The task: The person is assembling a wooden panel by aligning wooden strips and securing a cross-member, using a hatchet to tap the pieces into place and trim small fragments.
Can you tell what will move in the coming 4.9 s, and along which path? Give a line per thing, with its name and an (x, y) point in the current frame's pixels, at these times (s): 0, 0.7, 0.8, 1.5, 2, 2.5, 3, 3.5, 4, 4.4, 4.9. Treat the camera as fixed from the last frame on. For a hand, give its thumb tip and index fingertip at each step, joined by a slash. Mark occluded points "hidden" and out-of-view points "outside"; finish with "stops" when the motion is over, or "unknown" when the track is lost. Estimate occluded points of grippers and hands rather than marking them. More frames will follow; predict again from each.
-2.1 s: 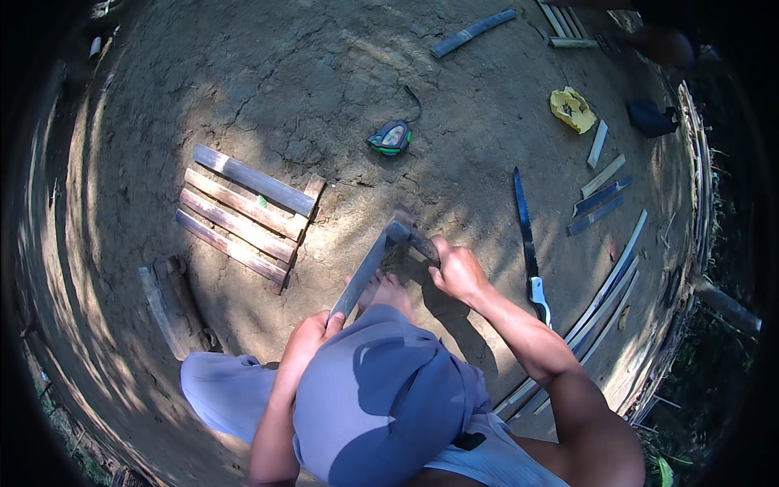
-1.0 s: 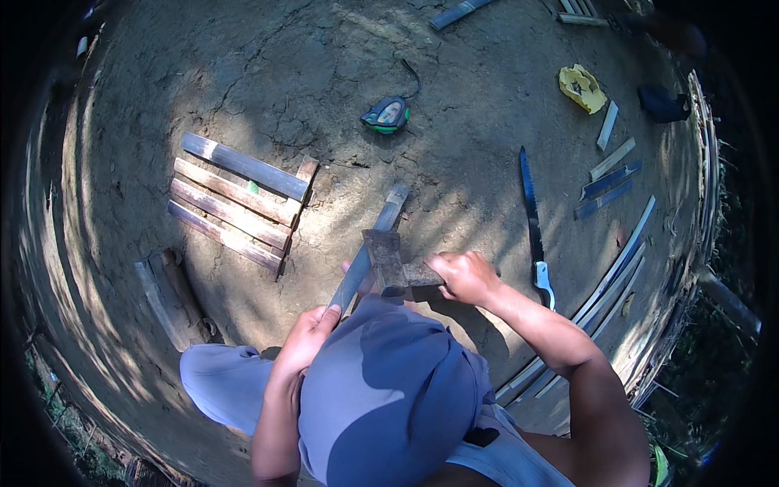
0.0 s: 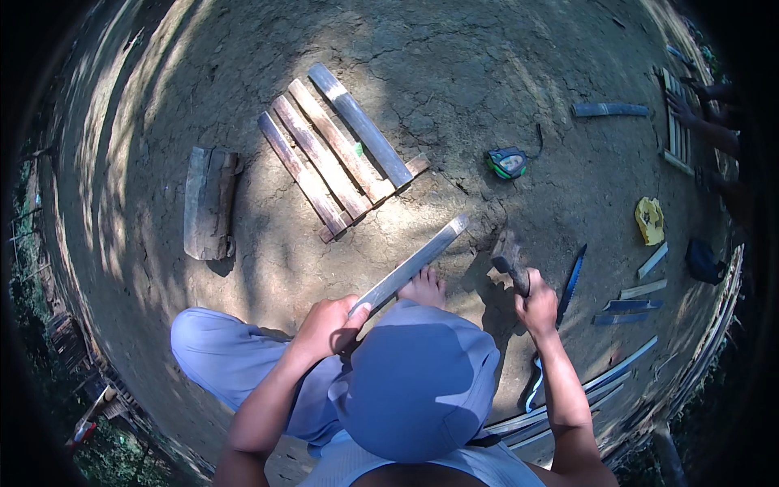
long dark bamboo strip with pale underside: (408, 269) (281, 211) (277, 215) (328, 74) (279, 95) stops
thick weathered wood block: (211, 203) (211, 203) (211, 203) (211, 203) (209, 208) (196, 240) stops
left hand: (369, 307)/(355, 319) (221, 275)/(208, 272) (242, 262)/(226, 255) (240, 65)/(232, 59) (232, 195)/(191, 173) (228, 174)/(220, 176) (271, 147)/(269, 159) (285, 159)/(282, 171) (275, 197)/(276, 199) (270, 210)/(275, 201) (269, 207)/(275, 211)
right hand: (515, 293)/(525, 272) (302, 186)/(269, 153) (316, 199)/(291, 170) (407, 66)/(389, 44) (323, 70)/(311, 58) (323, 63)/(314, 45) (330, 81)/(347, 67) (336, 86)/(351, 66) (370, 74)/(371, 57) (382, 83)/(381, 65) (412, 110)/(414, 88)

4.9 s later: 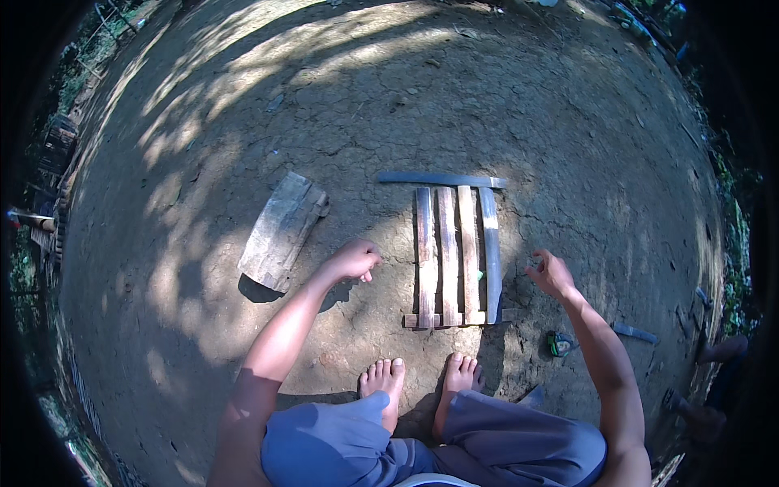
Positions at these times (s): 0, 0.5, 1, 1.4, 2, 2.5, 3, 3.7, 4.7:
long dark bamboo strip with pale underside: (443, 179) (443, 179) (443, 179) (443, 167) (450, 148) (579, 359) (584, 391) stops
short pale bamboo strip: hidden (583, 468) (583, 468) (583, 468) (583, 468) (583, 468) (572, 479) (552, 210) (458, 207)
left hand: (374, 258)/(375, 264) (437, 231)/(445, 205) (472, 231)/(475, 199) (403, 166)/(411, 153) (412, 141)/(412, 137) (579, 360)/(577, 344) (488, 219)/(486, 208) (422, 177)/(420, 176) (392, 212)/(393, 218)
right hand: (526, 272)/(534, 256) (480, 440)/(476, 429) (486, 464)/(476, 446) (486, 439)/(488, 429) (530, 449)/(529, 449) (554, 460)/(564, 460) (546, 479)/(554, 484) (593, 276)/(584, 252) (512, 220)/(507, 208)

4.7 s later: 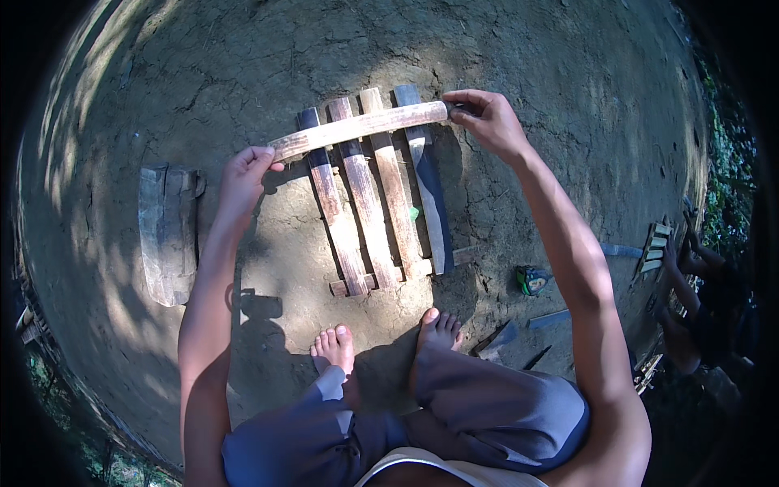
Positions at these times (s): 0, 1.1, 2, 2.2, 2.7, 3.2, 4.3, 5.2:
short pale bamboo strip: (359, 125) (403, 267) (420, 299) (494, 286) (614, 280) (609, 255) (613, 258) (450, 260)
left hand: (276, 151)/(281, 157) (325, 279)/(329, 277) (321, 271)/(321, 264) (415, 286)/(408, 263) unknown
right hand: (455, 116)/(446, 99) (484, 264)/(481, 230) (473, 313)/(471, 291) (516, 331)/(507, 317) (599, 276)/(594, 274) (591, 257)/(592, 260) (611, 250)/(613, 257) (523, 284)/(515, 275)

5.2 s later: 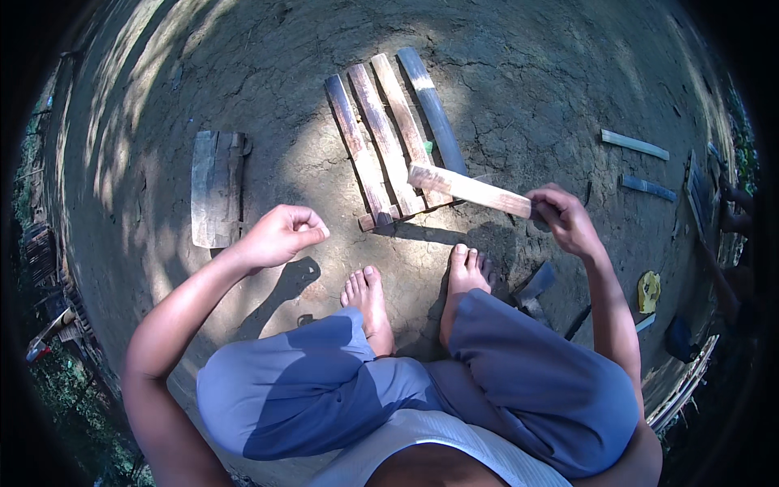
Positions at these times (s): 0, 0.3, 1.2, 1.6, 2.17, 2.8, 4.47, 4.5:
short pale bamboo strip: (472, 191) (420, 240) (434, 218) (435, 217) (435, 224) (383, 69) (367, 52) (367, 52)
left hand: (327, 230)/(324, 234) (367, 250)/(364, 251) (373, 243)/(366, 234) (374, 243)/(368, 235) (375, 249)/(370, 243) (317, 97)/(314, 94) (380, 237)/(370, 219) (380, 237)/(371, 221)
right hand: (546, 203)/(536, 196) (474, 227)/(463, 223) (502, 202)/(502, 188) (502, 201)/(501, 186) (502, 206)/(501, 193) (463, 57)/(461, 46) (462, 185)/(475, 157) (464, 186)/(474, 159)

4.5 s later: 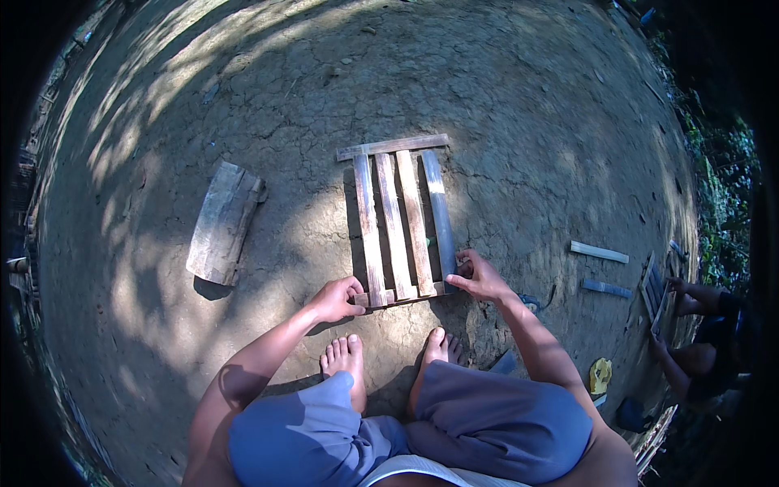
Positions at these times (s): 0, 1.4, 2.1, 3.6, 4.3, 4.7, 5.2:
left hand: (365, 312)/(358, 296) (395, 265)/(381, 270) (397, 266)/(384, 271) (379, 242)/(391, 241) (419, 242)/(418, 241) (385, 254)/(390, 250) (415, 243)/(409, 235)
right hand: (447, 280)/(458, 258) (420, 277)/(428, 244) (424, 279)/(427, 245) (462, 388)/(467, 376) (483, 352)/(494, 339) (429, 297)/(425, 275) (429, 299)/(426, 278)

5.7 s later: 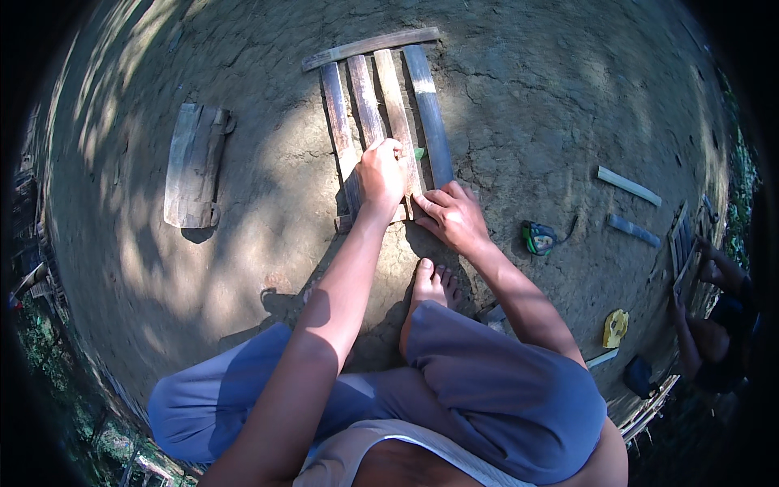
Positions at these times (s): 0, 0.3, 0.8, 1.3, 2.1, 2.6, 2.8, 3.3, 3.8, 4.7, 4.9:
left hand: (399, 158)/(396, 148) (401, 159)/(397, 149) (401, 159)/(397, 148) (397, 154)/(389, 147) (379, 156)/(366, 159) (350, 156)/(353, 147) (376, 160)/(378, 154) (413, 189)/(412, 185) (405, 210)/(405, 206) (412, 201)/(410, 196) (415, 204)/(413, 200)

